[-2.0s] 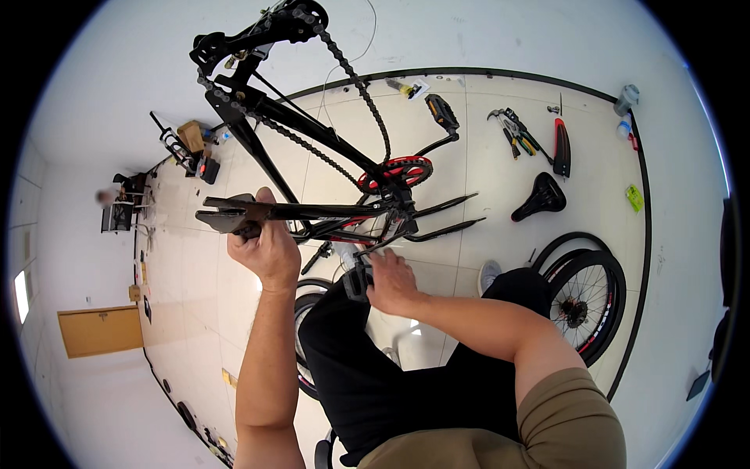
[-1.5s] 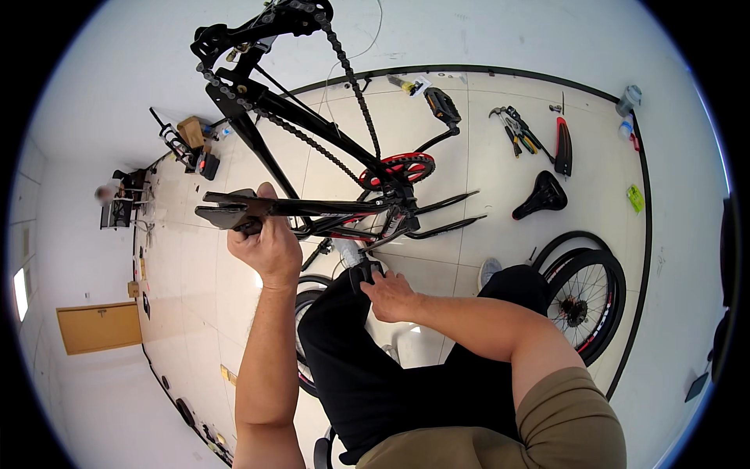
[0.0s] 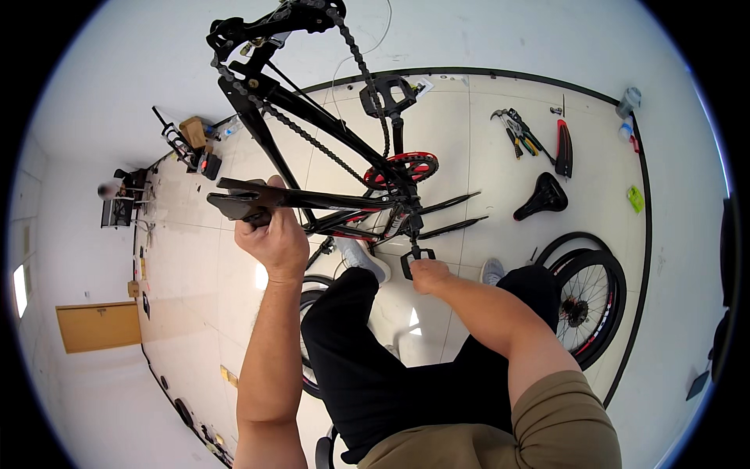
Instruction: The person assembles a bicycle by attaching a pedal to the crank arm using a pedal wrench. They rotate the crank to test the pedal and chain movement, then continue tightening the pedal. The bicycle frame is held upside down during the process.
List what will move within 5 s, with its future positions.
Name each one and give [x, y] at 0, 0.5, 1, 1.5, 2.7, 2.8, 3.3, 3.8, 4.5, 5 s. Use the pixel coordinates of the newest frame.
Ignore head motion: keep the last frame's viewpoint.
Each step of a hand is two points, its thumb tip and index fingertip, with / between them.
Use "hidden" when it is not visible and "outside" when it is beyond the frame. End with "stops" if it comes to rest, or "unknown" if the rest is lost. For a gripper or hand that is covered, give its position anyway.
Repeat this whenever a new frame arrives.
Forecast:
black bicycle frame: [340, 199] [343, 200] [346, 193] [348, 181] [352, 183] [353, 181] [347, 189] [351, 193] [352, 194] [354, 186]
black bicycle pedal: [417, 263] [445, 255] [457, 248] [482, 237] [495, 230] [494, 233] [494, 233] [488, 236] [504, 228] [506, 225]
left hand: [279, 186]/[278, 187] [273, 192]/[278, 184] [281, 179]/[281, 183] [303, 163]/[290, 158] [310, 160]/[297, 150] [311, 162]/[299, 155] [311, 160]/[299, 158] [312, 158]/[300, 163] [313, 158]/[301, 161] [314, 157]/[301, 156]
right hand: [421, 280]/[419, 276] [448, 269]/[446, 262] [458, 261]/[456, 255] [483, 258]/[483, 247] [496, 245]/[491, 232] [495, 247]/[491, 234] [502, 239]/[516, 225] [487, 244]/[492, 239] [507, 227]/[509, 230] [521, 219]/[507, 224]

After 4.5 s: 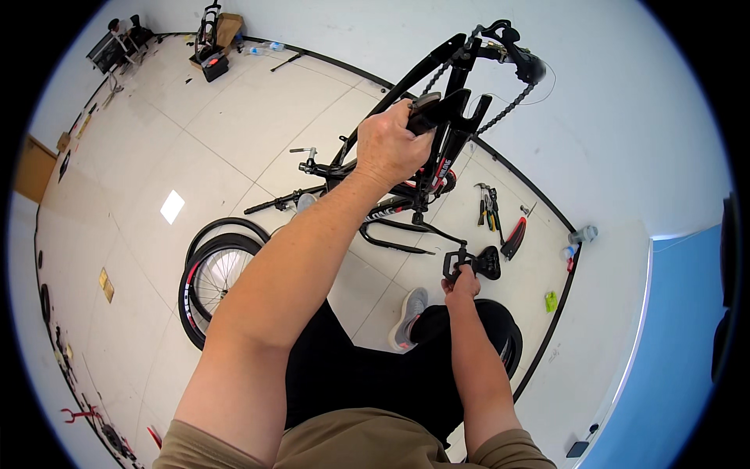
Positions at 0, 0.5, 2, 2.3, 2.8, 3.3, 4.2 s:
black bicycle frame: [438, 166] [441, 163] [439, 163] [439, 162] [441, 165] [444, 158] [410, 173]
black bicycle pedal: [458, 265] [470, 261] [454, 245] [453, 244] [458, 249] [410, 238] [357, 238]
left hand: [434, 125]/[420, 119] [431, 124]/[421, 115] [428, 121]/[421, 110] [428, 121]/[419, 110] [429, 124]/[421, 113] [422, 124]/[417, 106] [371, 117]/[379, 114]
right hand: [463, 265]/[460, 269] [484, 261]/[471, 260] [474, 251]/[454, 246] [473, 250]/[452, 244] [474, 250]/[453, 246] [425, 235]/[405, 239] [362, 236]/[349, 242]

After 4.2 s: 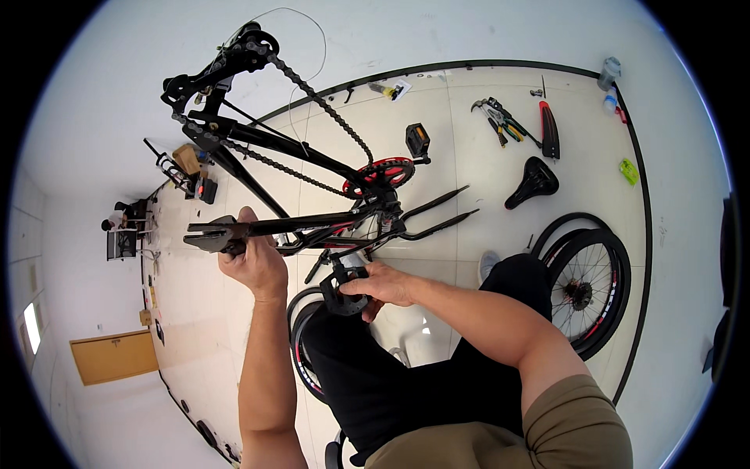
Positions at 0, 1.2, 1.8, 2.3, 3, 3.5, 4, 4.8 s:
black bicycle pedal: [346, 291] [353, 285] [365, 279] [383, 270] [420, 258] [436, 250] [452, 242] [465, 235]
left hand: [250, 219]/[252, 209] [251, 213]/[256, 210] [249, 210]/[254, 208] [250, 213]/[252, 204] [247, 205]/[252, 203] [254, 206]/[257, 209] [258, 204]/[263, 214] [264, 203]/[262, 209]
right hand: [343, 290]/[346, 296] [352, 292]/[362, 295] [365, 290]/[372, 289] [388, 280]/[392, 272] [426, 267]/[430, 264] [441, 261]/[446, 257] [454, 249]/[459, 243] [468, 241]/[471, 236]

